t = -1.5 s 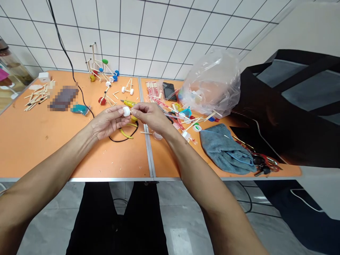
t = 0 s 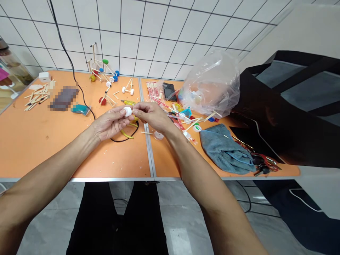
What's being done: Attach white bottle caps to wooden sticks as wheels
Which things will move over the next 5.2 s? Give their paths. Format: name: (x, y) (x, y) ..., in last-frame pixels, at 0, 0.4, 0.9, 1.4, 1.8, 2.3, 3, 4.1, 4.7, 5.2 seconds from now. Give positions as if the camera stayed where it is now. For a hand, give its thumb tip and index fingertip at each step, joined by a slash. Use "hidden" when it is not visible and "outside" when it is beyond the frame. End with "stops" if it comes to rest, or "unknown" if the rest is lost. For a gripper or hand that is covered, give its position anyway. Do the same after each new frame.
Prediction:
white bottle cap: (127, 111) (127, 111) (128, 109) (127, 109) (127, 109) (126, 109) (121, 101) stops
left hand: (129, 111)/(131, 108) (129, 111)/(129, 108) (127, 106)/(129, 104) (128, 108)/(129, 107) (128, 108)/(129, 107) (129, 107)/(127, 107) (126, 100)/(120, 103) (121, 100)/(119, 103) stops
right hand: (125, 109)/(132, 116) (125, 108)/(132, 115) (127, 106)/(132, 113) (126, 108)/(131, 114) (125, 108)/(131, 114) (126, 106)/(130, 115) (128, 106)/(126, 113) (130, 105)/(128, 112) (130, 105)/(127, 110) (129, 106)/(125, 110)

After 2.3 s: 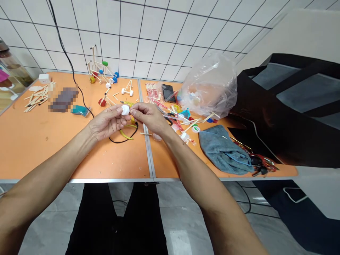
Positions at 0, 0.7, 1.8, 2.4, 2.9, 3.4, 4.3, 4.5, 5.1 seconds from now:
white bottle cap: (125, 110) (120, 102) (121, 103) stops
left hand: (128, 108)/(127, 108) (126, 101)/(119, 104) (121, 102)/(119, 104) (121, 102)/(121, 104) (119, 102)/(118, 104) (123, 103)/(121, 106) (122, 101)/(119, 104) stops
right hand: (125, 108)/(130, 116) (127, 108)/(126, 114) (129, 106)/(127, 113) (129, 106)/(127, 112) (129, 107)/(125, 111) (130, 111)/(127, 115) (127, 109)/(124, 110) (127, 108)/(123, 109) (127, 112)/(124, 114)

